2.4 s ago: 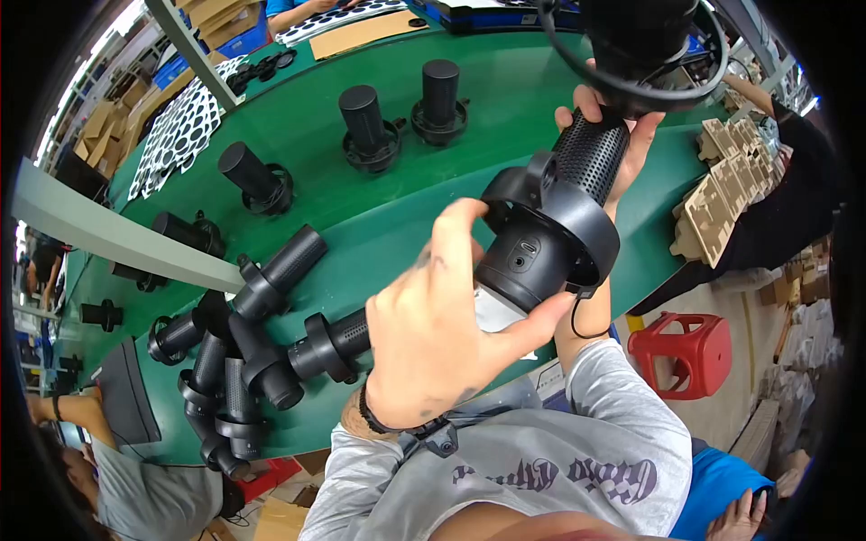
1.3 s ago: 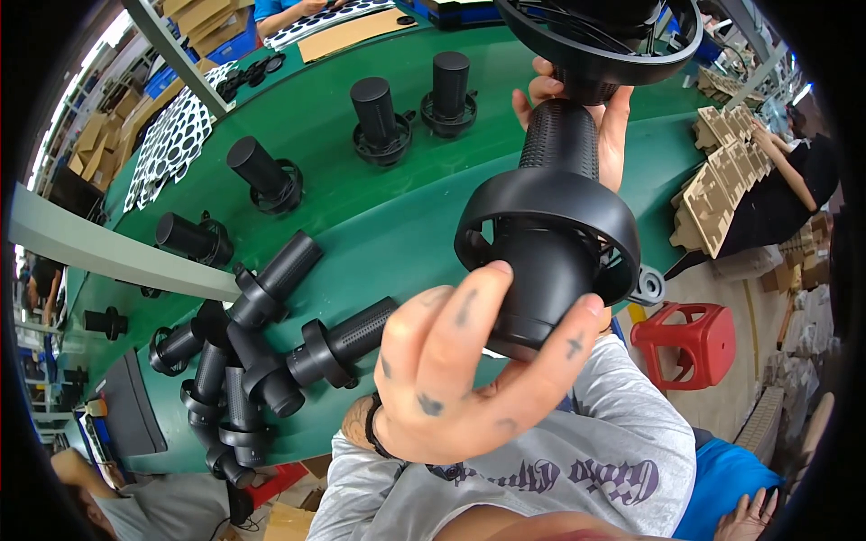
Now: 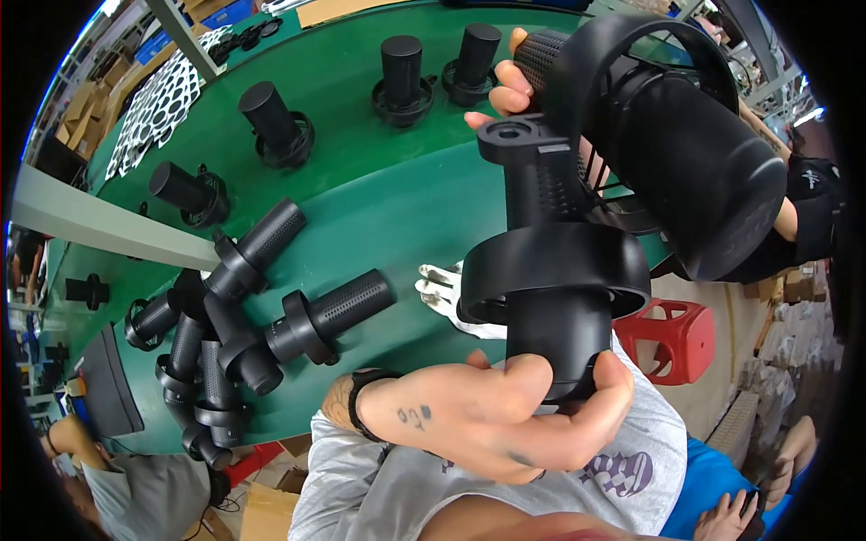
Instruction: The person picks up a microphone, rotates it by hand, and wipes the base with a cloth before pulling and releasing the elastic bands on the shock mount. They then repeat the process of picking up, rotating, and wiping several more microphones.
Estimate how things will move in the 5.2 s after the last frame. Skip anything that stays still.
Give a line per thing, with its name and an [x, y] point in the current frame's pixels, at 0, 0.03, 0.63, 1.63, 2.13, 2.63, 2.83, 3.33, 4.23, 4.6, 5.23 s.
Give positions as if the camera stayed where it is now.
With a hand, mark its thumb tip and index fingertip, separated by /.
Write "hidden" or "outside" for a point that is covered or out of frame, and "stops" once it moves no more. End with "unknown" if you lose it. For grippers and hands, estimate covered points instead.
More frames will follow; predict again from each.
black microphone with shock mount: [555, 270] [551, 271] [564, 276] [610, 199] [561, 224] stops
black microphone with shock mount: [656, 135] [653, 135] [660, 128] [553, 129] [526, 125] stops
black microphone with shock mount: [472, 65] [472, 65] [472, 65] [472, 65] [472, 65] [472, 65] [472, 65] [474, 149] [469, 285] [544, 287] [551, 301]
black microphone with shock mount: [402, 81] [402, 81] [402, 81] [402, 81] [402, 81] [402, 81] [402, 81] [402, 81] [382, 247] [466, 226] [480, 231]
left hand: [538, 373]/[579, 374] [533, 373]/[574, 375] [544, 384]/[574, 376] [553, 414]/[564, 423] [540, 424]/[549, 441] [410, 418]/[422, 434] [367, 439]/[379, 444] [336, 411]/[330, 393] [321, 371]/[224, 266] [465, 345]/[364, 259] [514, 380]/[380, 286]
right hand: [552, 39]/[514, 44] [544, 32]/[520, 56] [561, 63]/[519, 35] [556, 106]/[570, 76] [567, 132]/[595, 90] outside [506, 7]/[524, 9] [512, 20]/[442, 12] [504, 200]/[479, 90] [569, 178]/[494, 78] [600, 122]/[486, 82]

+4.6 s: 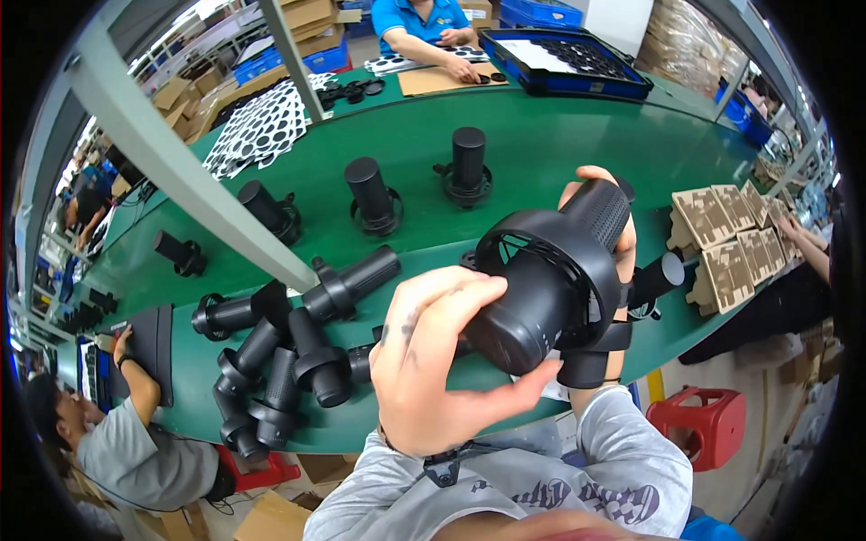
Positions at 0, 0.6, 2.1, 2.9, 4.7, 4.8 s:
black microphone with shock mount: [593, 331] [595, 341] [581, 332] [600, 325] [597, 274] [596, 278]
black microphone with shock mount: [548, 275] [557, 278] [535, 294] [547, 270] [677, 150] [682, 158]
left hand: [538, 356]/[497, 276] [568, 390]/[499, 297] [578, 390]/[497, 346] [528, 376]/[558, 377] [570, 366]/[550, 298] [563, 363]/[563, 307]
right hand: [616, 251]/[569, 172] [640, 210]/[564, 176] [577, 176]/[532, 183] [612, 189]/[543, 162] [691, 204]/[625, 177] [683, 199]/[643, 169]

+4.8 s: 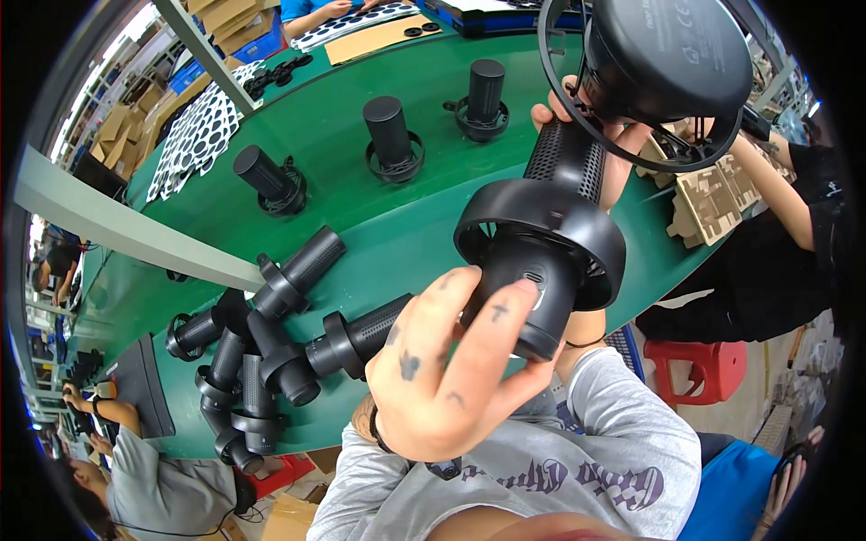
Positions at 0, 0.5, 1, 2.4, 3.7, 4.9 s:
black microphone with shock mount: [544, 241] [535, 232] [571, 250] [621, 222] [609, 226] hidden
black microphone with shock mount: [649, 68] [648, 63] [673, 80] [587, 168] [489, 180] hidden
black microphone with shock mount: [480, 99] [480, 99] [480, 99] [480, 99] [536, 91] [525, 267]
black microphone with shock mount: [391, 138] [391, 138] [391, 138] [391, 138] [391, 138] [447, 193]
left hand: [531, 335]/[509, 279] [535, 329]/[590, 338] [575, 357]/[579, 371] [427, 307]/[423, 236] outside [406, 288]/[317, 185]
right hand: [659, 123]/[602, 90] [640, 116]/[576, 54] [618, 97]/[565, 49] [571, 142]/[592, 116] [513, 55]/[506, 32] [566, 145]/[523, 91]

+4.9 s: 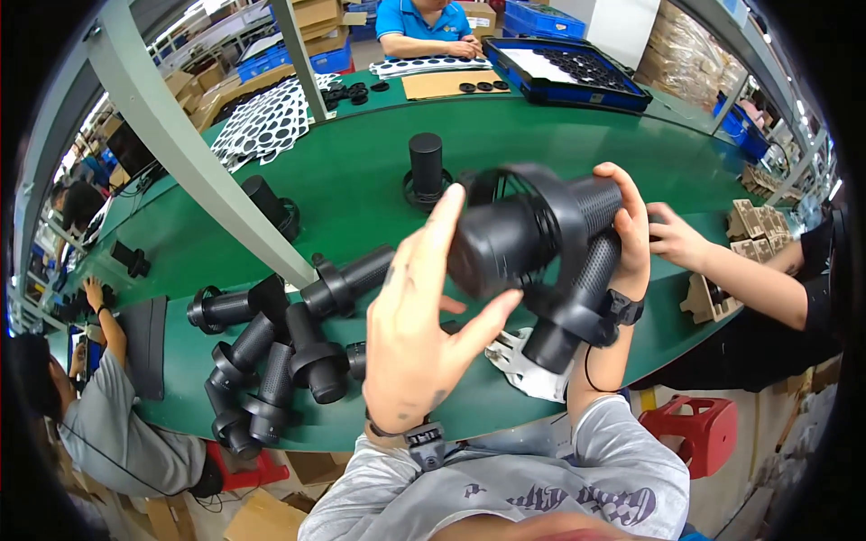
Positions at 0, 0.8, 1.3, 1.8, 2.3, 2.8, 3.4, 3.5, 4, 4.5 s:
black microphone with shock mount: [575, 304] [596, 327] [603, 338] [618, 336] [627, 348] [611, 343] [592, 336] [604, 284] [590, 269] [602, 267]
black microphone with shock mount: [534, 233] [554, 262] [578, 261] [578, 266] [574, 283] [577, 295] [578, 228] [611, 130] [626, 116] [644, 122]
left hand: [492, 300]/[449, 198] [573, 338]/[488, 240] [539, 350]/[559, 277] [545, 343]/[592, 332] [576, 367]/[577, 376] [591, 385]/[615, 387] [585, 332]/[519, 265] [576, 327]/[474, 218] [586, 344]/[558, 258] [564, 354]/[605, 314]
right hand: [621, 213]/[591, 165] [640, 199]/[572, 172] [643, 205]/[577, 171] [658, 203]/[590, 170] [634, 216]/[576, 180] [635, 239]/[585, 180] [645, 206]/[623, 166] [656, 189]/[617, 159] [668, 183]/[622, 155] [681, 186]/[631, 146]

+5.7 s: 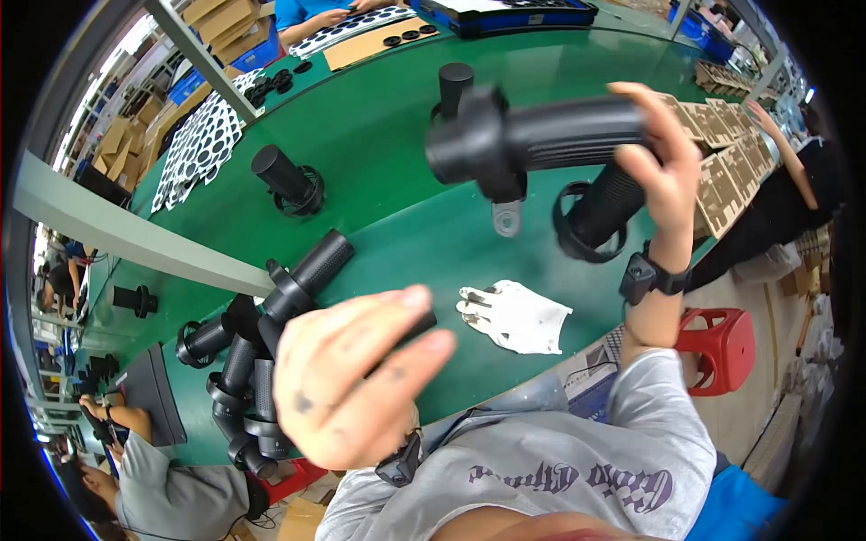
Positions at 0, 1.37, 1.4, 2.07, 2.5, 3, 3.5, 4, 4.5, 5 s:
black microphone with shock mount: [599, 212] [645, 249] stops
black microphone with shock mount: [528, 138] [603, 158] stops
black microphone with shock mount: [453, 89] [453, 89] [453, 89] [366, 193] [452, 243] [523, 318] [547, 333] [570, 339] [559, 330] [548, 323]
black microphone with shock mount: [288, 180] [288, 180] [288, 180] [294, 180] [324, 196] [381, 292] [448, 286] [463, 288] [483, 303] [475, 304]
left hand: [416, 367]/[438, 330] [304, 475]/[299, 477] [298, 479]/[293, 482] [263, 514]/[272, 508] [269, 312]/[219, 269] [437, 335]/[320, 281] [464, 356]/[416, 330] [491, 387]/[510, 399] [509, 409]/[515, 420] [503, 386]/[516, 403]
right hand: [621, 150]/[608, 94] [529, 106]/[552, 65] [490, 84]/[511, 45] [316, 169]/[291, 123] [425, 133]/[419, 80] [541, 167]/[453, 106] [572, 162]/[459, 105] [595, 162]/[468, 120] [579, 207]/[494, 124] [586, 223]/[486, 96]

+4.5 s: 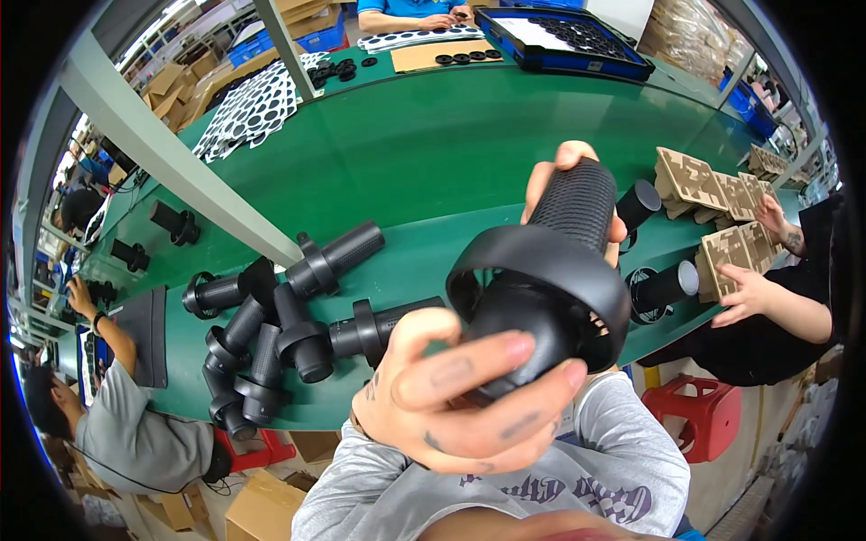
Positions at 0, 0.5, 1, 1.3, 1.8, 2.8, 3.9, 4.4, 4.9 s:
black microphone with shock mount: [576, 344] [566, 337] [557, 330] [543, 254] [555, 261] [564, 291] [598, 237] stops
black microphone with shock mount: [544, 277] [533, 280] [563, 218] [607, 93] [614, 93] [601, 131] [542, 177] [542, 177] [514, 188]
black microphone with shock mount: [227, 404] [227, 404] [227, 404] [227, 404] [227, 404] [227, 404] [217, 413] [217, 325] [339, 171]
left hand: [534, 392]/[541, 400] [529, 373]/[543, 385] [543, 373]/[498, 310] [518, 322]/[473, 242] [527, 335]/[556, 320] [562, 394]/[585, 380] [219, 423]/[208, 426] [227, 375]/[216, 337] [322, 239]/[315, 182]
right hand: [618, 229]/[561, 149] [620, 247]/[557, 126] [667, 215]/[604, 126] [692, 187]/[634, 126] [676, 169]/[613, 116] [626, 147]/[577, 131] [581, 180]/[598, 130] [580, 170]/[603, 132] [505, 164]/[522, 160]

